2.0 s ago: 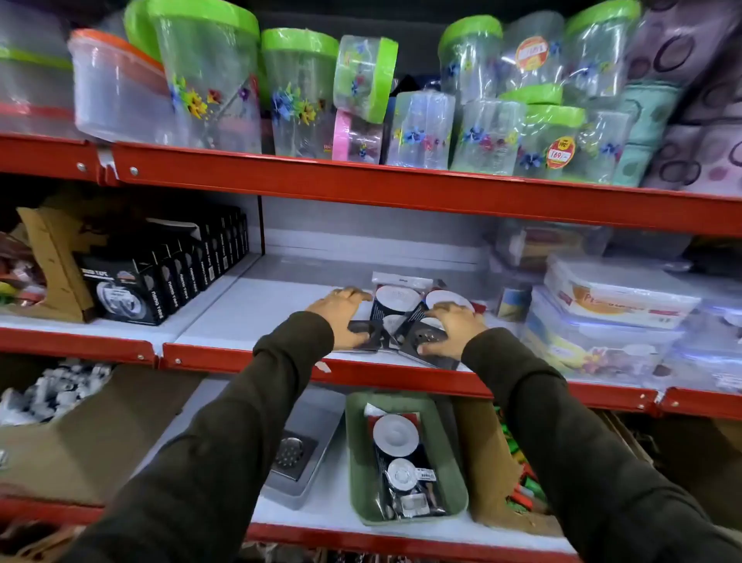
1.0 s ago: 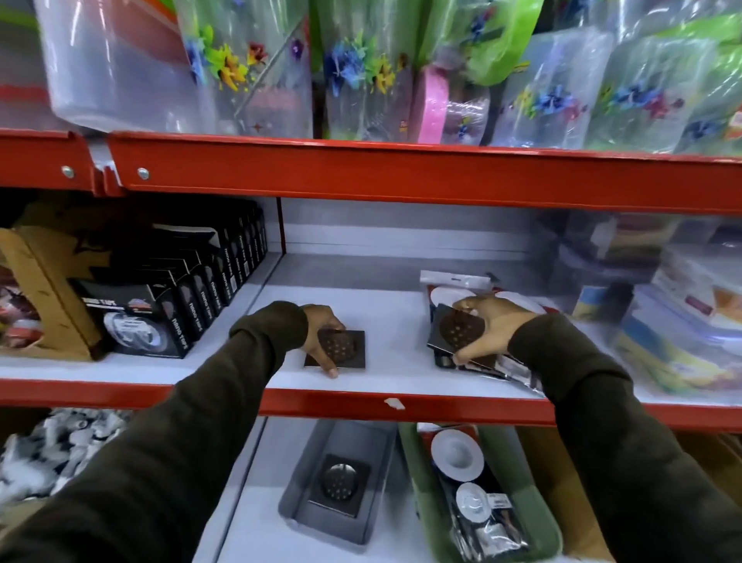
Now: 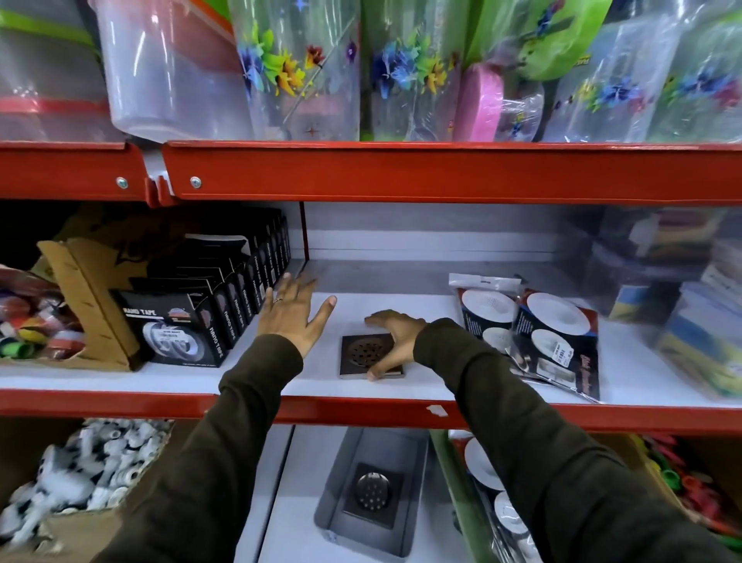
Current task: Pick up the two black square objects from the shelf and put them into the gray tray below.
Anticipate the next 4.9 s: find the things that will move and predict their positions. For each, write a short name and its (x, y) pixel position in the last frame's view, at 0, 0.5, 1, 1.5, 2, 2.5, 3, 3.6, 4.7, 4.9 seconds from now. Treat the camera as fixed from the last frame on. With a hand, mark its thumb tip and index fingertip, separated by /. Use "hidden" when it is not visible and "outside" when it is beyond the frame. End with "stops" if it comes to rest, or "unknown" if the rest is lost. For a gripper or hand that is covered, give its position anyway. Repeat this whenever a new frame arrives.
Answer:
black square drain cover: (362, 359) (362, 359) (362, 359) (362, 359) (362, 359) (362, 359) (362, 359) (362, 359) (371, 357) (380, 340)
black square drain cover: (369, 354) (369, 353) (369, 353) (369, 353) (369, 353) (368, 354) (377, 350) (363, 481) (353, 490) (353, 490)
wrapped pack of round white strainers: (556, 339) (556, 333) (500, 314) (540, 338) (551, 340) stops
left hand: (330, 299)/(312, 278) (504, 318)/(485, 330) (493, 351)/(466, 342) (531, 369)/(522, 368) (513, 344)/(481, 323) (317, 366)/(311, 333) (312, 369)/(308, 327) stops
right hand: (368, 373)/(370, 320) (550, 343)/(593, 331) (544, 343)/(537, 315) (588, 381)/(589, 370) (584, 353)/(593, 311) (366, 382)/(367, 325) (359, 391)/(369, 319) (354, 511)/(372, 467) (365, 380)/(371, 338) (365, 370)/(371, 323)

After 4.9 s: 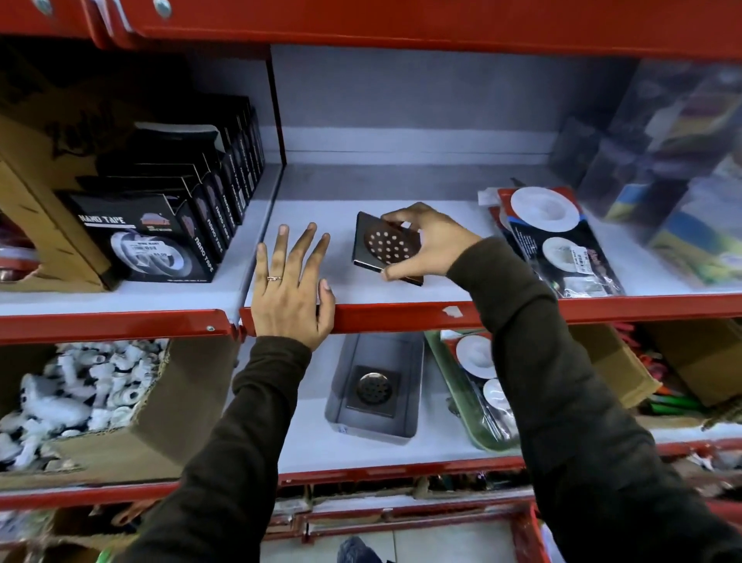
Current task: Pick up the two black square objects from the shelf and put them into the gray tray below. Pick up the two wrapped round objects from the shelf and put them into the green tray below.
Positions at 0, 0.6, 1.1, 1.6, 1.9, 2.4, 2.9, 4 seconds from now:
black square drain cover: (388, 246) (373, 385) (369, 390) (371, 388) (371, 388) (371, 388) (371, 388) hidden
wrapped pack of round white strainers: (556, 240) (556, 240) (556, 240) (556, 240) (571, 242) (578, 415) (527, 398) (674, 457)
wrapped pack of round white strainers: hidden hidden hidden hidden hidden (557, 250) (557, 250) (594, 331)
left hand: (319, 279)/(316, 233) (320, 279)/(318, 234) (320, 280)/(322, 242) (545, 268)/(507, 263) (560, 275)/(543, 283) (564, 508)/(558, 486) (511, 455)/(512, 448) (645, 420)/(632, 404)
right hand: (383, 275)/(382, 226) (369, 411)/(380, 374) (378, 385)/(390, 389) (621, 280)/(631, 266) (645, 274)/(644, 247) (665, 499)/(621, 472) (584, 440)/(566, 414) (708, 395)/(628, 355)

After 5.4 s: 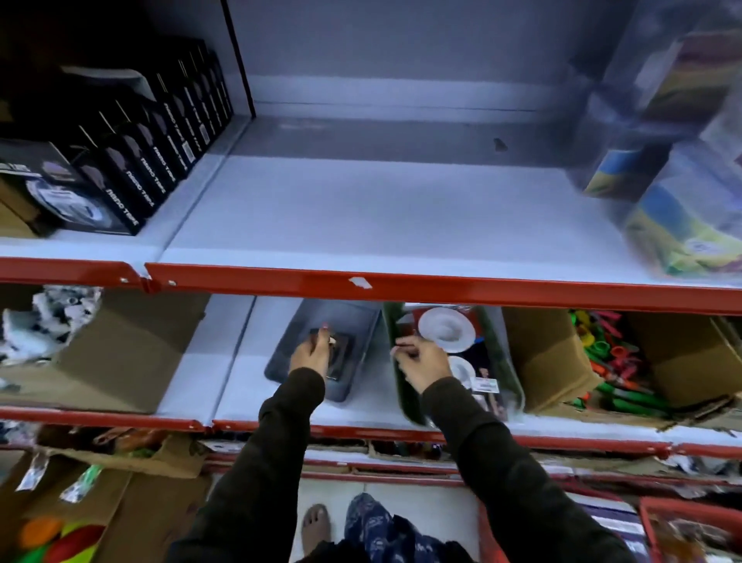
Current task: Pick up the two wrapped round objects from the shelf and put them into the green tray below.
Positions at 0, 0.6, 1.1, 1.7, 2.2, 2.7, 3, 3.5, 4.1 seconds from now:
wrapped pack of round white strainers: (457, 356) (457, 356) (457, 356) (457, 356) (452, 361) (442, 349) (445, 357) stops
left hand: (324, 326)/(328, 343) (317, 330)/(310, 334) (324, 336)/(324, 327) (329, 353)/(329, 327) (420, 359)/(413, 341) (426, 364)/(399, 349) (429, 375)/(399, 355) (422, 348)/(406, 343) (342, 405)/(333, 373)
right hand: (393, 354)/(393, 350) (336, 349)/(330, 349) (311, 358)/(327, 335) (328, 379)/(338, 327) (474, 365)/(490, 348) (471, 366)/(471, 353) (462, 370)/(472, 361) (463, 333)/(460, 332) (452, 399)/(446, 391)

